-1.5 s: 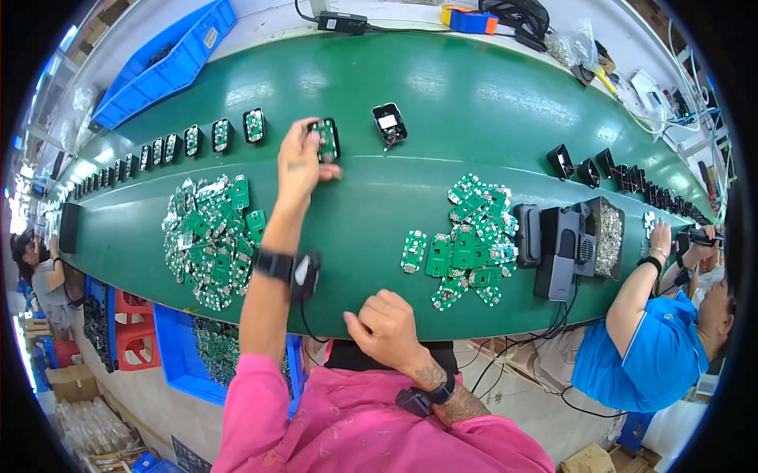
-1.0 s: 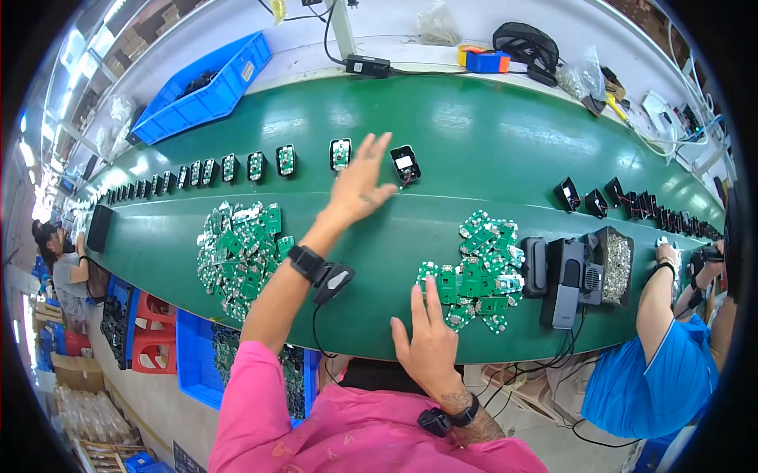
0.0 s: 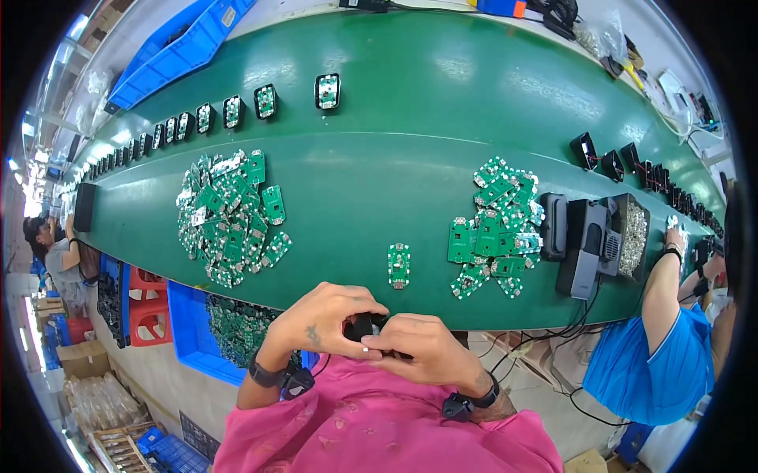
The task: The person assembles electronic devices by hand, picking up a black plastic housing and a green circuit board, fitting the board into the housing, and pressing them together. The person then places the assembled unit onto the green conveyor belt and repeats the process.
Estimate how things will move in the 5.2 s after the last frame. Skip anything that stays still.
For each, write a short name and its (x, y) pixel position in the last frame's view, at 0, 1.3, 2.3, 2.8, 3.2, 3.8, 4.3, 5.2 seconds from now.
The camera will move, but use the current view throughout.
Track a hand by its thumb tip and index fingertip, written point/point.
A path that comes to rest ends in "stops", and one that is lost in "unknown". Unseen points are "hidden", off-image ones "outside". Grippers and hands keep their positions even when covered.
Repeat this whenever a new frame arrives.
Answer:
black plastic housing: (365, 328) (344, 253) (392, 257) (406, 256) (409, 251) (402, 172) (393, 181) (405, 193)
green circuit board: (399, 265) (393, 295) (416, 266) (422, 276) (424, 269) (405, 175) (403, 195) (401, 206)
left hand: (365, 355)/(382, 315) (349, 272)/(354, 264) (399, 278)/(398, 271) (409, 288)/(411, 259) (414, 288)/(408, 226) (405, 184)/(408, 150) (394, 200)/(394, 159) (402, 215)/(408, 175)
right hand: (375, 362)/(366, 344) (397, 327)/(397, 294) (419, 289)/(421, 262) (433, 282)/(446, 255) (436, 271)/(443, 250) (423, 173)/(428, 157) (428, 191)/(433, 179) (409, 205)/(404, 193)

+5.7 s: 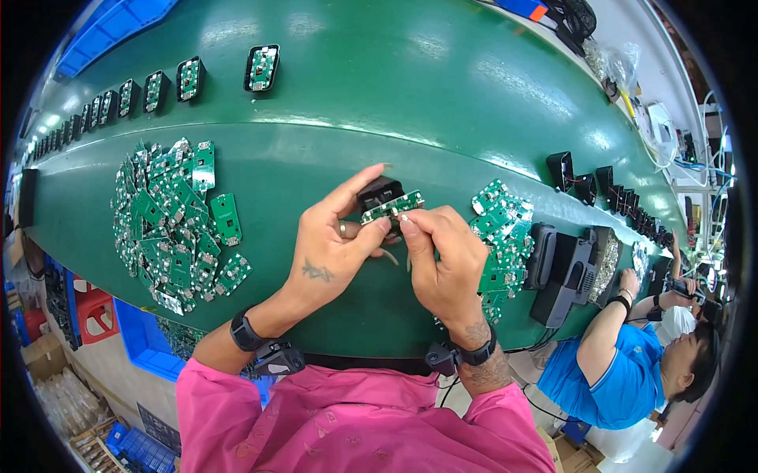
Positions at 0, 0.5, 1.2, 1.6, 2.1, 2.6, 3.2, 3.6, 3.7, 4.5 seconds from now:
black plastic housing: (379, 197) (384, 201) (387, 210) (390, 207) (388, 212) (387, 210) (399, 202) (384, 202) (390, 199) (392, 200)
green circuit board: (392, 208) (394, 215) (397, 226) (399, 223) (396, 227) (395, 225) (410, 218) (411, 219) (393, 245) (392, 218)
left hand: (384, 223)/(379, 167) (382, 227)/(380, 167) (379, 235)/(399, 186) (382, 234)/(397, 179) (379, 236)/(400, 184) (376, 234)/(396, 188) (397, 245)/(401, 180) (386, 232)/(394, 174) (381, 226)/(397, 174) (365, 219)/(391, 166)
right hand: (404, 220)/(405, 216) (404, 229)/(409, 228) (405, 238)/(411, 237) (409, 236)/(412, 234) (408, 238)/(412, 238) (404, 234)/(407, 232) (424, 212)/(422, 217) (421, 214)/(422, 240) (402, 233)/(409, 251) (398, 218)/(406, 232)

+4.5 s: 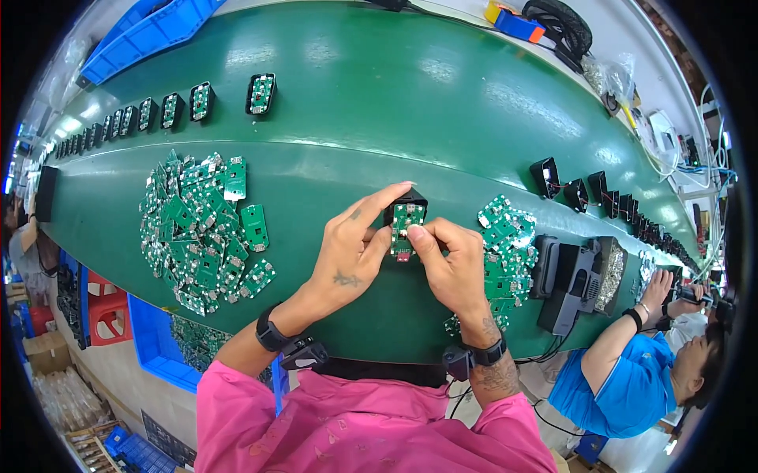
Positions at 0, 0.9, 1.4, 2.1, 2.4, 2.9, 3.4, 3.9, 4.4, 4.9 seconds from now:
black plastic housing: (406, 213) (406, 225) (400, 227) (399, 229) (397, 226) (400, 231) (402, 233) (400, 224) stops
green circuit board: (406, 229) (403, 226) (400, 229) (399, 233) (397, 228) (400, 230) (404, 233) (394, 217) (393, 216) (401, 223)
left hand: (383, 230)/(405, 183) (400, 217)/(404, 196) (393, 216)/(397, 200) (392, 227)/(399, 205) (389, 217)/(398, 198) (392, 238)/(396, 206) (386, 227)/(395, 207) (380, 211)/(399, 213) (390, 214)/(403, 201) (383, 209)/(388, 192)
right hand: (412, 229)/(419, 243) (410, 227)/(419, 201) (407, 229)/(411, 190) (407, 231)/(406, 192) (407, 229)/(410, 191) (401, 244)/(415, 192) (395, 252)/(412, 200) (391, 247)/(416, 202) (386, 256)/(413, 205) (417, 250)/(417, 194)

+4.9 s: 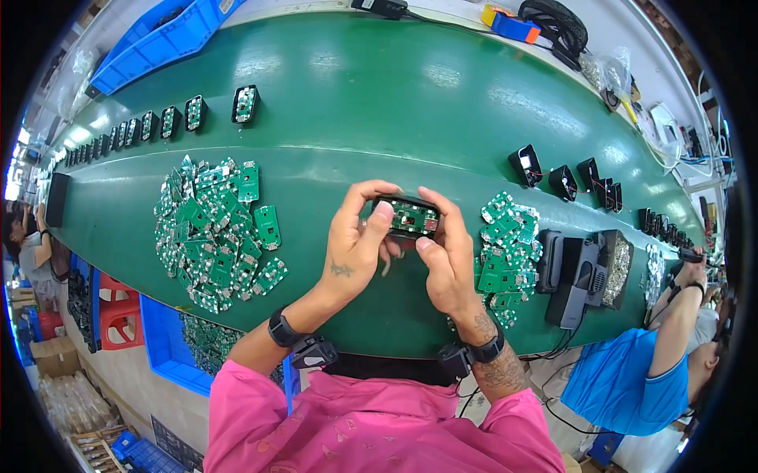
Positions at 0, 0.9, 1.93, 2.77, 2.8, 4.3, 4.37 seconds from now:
black plastic housing: (406, 218) (396, 220) (385, 214) (432, 218) (433, 216) (293, 100) (293, 100)
green circuit board: (406, 219) (397, 233) hidden hidden hidden (298, 99) (298, 99)
black plastic housing: (525, 166) (525, 166) (525, 166) (525, 166) (525, 166) (525, 166) (574, 193)
left hand: (388, 204)/(394, 190) (405, 220)/(395, 191) (413, 233)/(391, 184) (421, 249)/(390, 185) (419, 247)/(392, 186) (492, 174)/(476, 116) (506, 178)/(494, 121)
right hand: (422, 245)/(421, 191) (411, 232)/(409, 202) (413, 226)/(389, 223) (466, 201)/(405, 201) (464, 201)/(405, 199) (551, 236)/(538, 224) (570, 256)/(559, 246)

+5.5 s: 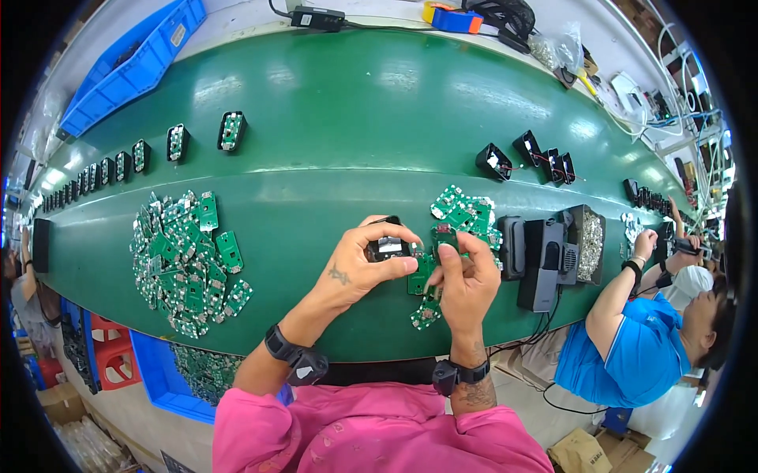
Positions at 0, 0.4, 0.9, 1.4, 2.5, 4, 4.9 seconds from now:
green circuit board: (444, 240) (423, 241) (421, 254) (417, 250) (405, 247) (400, 251) (387, 252)
left hand: (412, 258)/(416, 242) (410, 256)/(411, 245) (397, 245)/(410, 228) (407, 260)/(400, 209) (406, 260)/(402, 214) (400, 261)/(399, 212) (391, 261)/(398, 215)
right hand: (442, 250)/(448, 235) (431, 253)/(433, 240) (433, 267)/(434, 255) (427, 266)/(430, 249) (422, 260)/(426, 257) (417, 261)/(419, 263) (407, 262)/(410, 261)

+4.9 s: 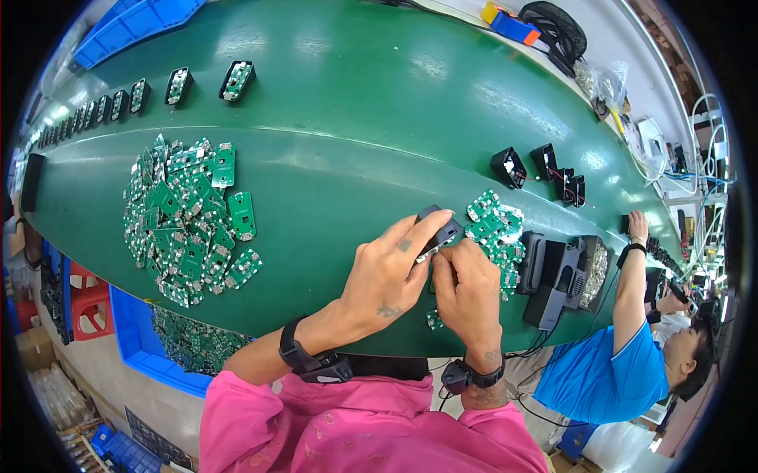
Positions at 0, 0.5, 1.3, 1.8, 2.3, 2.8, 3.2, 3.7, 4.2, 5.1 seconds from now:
black plastic housing: (439, 231) (422, 217) (438, 240) (411, 245) (393, 255) (362, 162) (319, 99) stops
green circuit board: (434, 250) (429, 237) (433, 268) (415, 248) (393, 257) (362, 162) (319, 98) stops
black plastic housing: (508, 168) (508, 168) (508, 168) (508, 168) (508, 168) (508, 168) (508, 168) (487, 156) (410, 211) (425, 221)
left hand: (420, 256)/(442, 211) (422, 246)/(436, 189) (409, 241)/(446, 195) (410, 234)/(427, 179) (406, 214)/(414, 189) (356, 169)/(340, 144) (347, 168)/(362, 182) (442, 234)/(426, 197) (430, 233)/(424, 194) (432, 257)/(448, 248)
right hand: (435, 260)/(440, 259) (449, 235)/(451, 232) (441, 249)/(444, 264) (435, 219)/(436, 234) (418, 217)/(427, 183) (395, 143)/(396, 123) (343, 96)/(360, 76) (475, 180)/(493, 158) (442, 291)/(447, 253) (473, 247)/(461, 256)

